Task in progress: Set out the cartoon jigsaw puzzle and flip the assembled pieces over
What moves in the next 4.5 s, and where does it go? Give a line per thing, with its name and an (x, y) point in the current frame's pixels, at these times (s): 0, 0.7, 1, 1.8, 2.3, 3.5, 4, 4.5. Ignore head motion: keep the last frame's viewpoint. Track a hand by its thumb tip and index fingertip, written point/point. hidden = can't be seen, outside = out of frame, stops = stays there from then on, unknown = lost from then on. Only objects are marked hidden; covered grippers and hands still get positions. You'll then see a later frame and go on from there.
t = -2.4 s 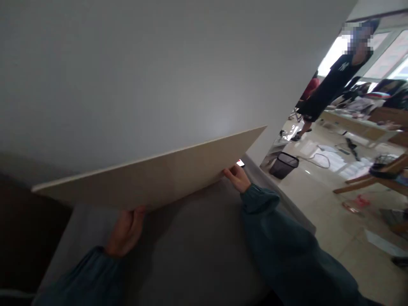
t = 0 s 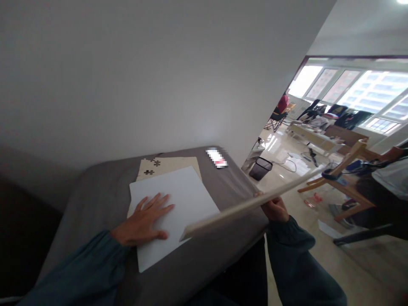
wooden puzzle tray with green border: (255, 204) (266, 293) (247, 281) (197, 250) (192, 253) (253, 229) (240, 228) (229, 230)
cartoon picture sheet with white back: (173, 212) (168, 210) (162, 166) (194, 245) (192, 249) (252, 228) (239, 227) (227, 229)
assembled jigsaw pieces with beige backs: (167, 166) (167, 166) (167, 166) (167, 166) (167, 166) (170, 175) (163, 180) (157, 180)
left hand: (168, 236)/(172, 206) (144, 177)/(130, 167) (130, 157)/(128, 154) (139, 289)/(150, 304) (138, 285)/(156, 277) (185, 205)/(180, 186) (166, 206)/(167, 197) (177, 211)/(174, 197)
right hand: (265, 196)/(260, 195) (278, 231)/(270, 228) unknown

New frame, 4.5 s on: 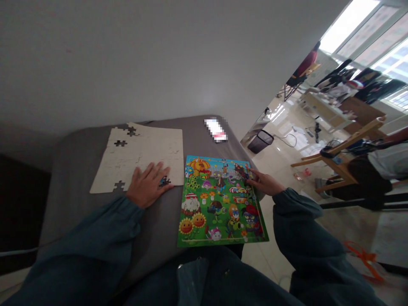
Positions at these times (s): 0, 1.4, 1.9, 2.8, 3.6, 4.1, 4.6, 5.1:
wooden puzzle tray with green border: (220, 199) (216, 198) (216, 198) (220, 198) (220, 258) (181, 238) (173, 218) (182, 232)
cartoon picture sheet with white back: (219, 197) (206, 204) (206, 204) (219, 198) (218, 256) (181, 236) (173, 216) (181, 228)
assembled jigsaw pieces with beige backs: (143, 156) (144, 160) (144, 156) (152, 153) (152, 147) stops
left hand: (170, 183)/(168, 169) (122, 166)/(116, 159) (134, 167)/(124, 153) (143, 182)/(145, 168) (147, 174)/(148, 170) (133, 177)/(136, 163) (107, 217)/(113, 200) (129, 178)/(132, 169)
right hand: (248, 180)/(247, 168) (166, 158)/(173, 148) (159, 158)/(165, 146) (228, 178)/(226, 165) (289, 254)/(272, 225) (235, 249)/(229, 216) (222, 224)/(223, 196) (236, 231)/(233, 202)

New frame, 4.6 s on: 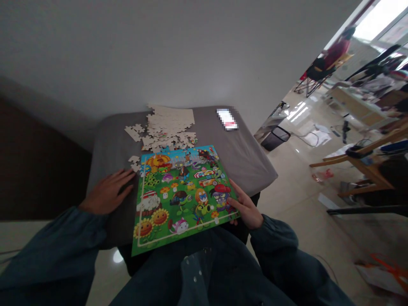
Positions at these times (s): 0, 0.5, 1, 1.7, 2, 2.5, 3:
wooden puzzle tray with green border: (183, 196) (191, 208) (181, 191) (187, 199) (189, 198) (187, 202) (187, 202)
cartoon picture sheet with white back: (183, 193) (190, 205) (181, 188) (186, 196) stops
left hand: (130, 185)/(135, 174) (148, 157)/(150, 151) (138, 158)/(139, 156) (177, 140)/(177, 134) (180, 136)/(180, 130) (166, 137)/(159, 129) (165, 140)/(161, 130)
right hand: (227, 198)/(230, 179) (240, 206)/(240, 185) (228, 196)/(231, 179) (224, 200)/(228, 181) (223, 199)/(227, 181) (195, 138)/(193, 129) (185, 136)/(188, 127)

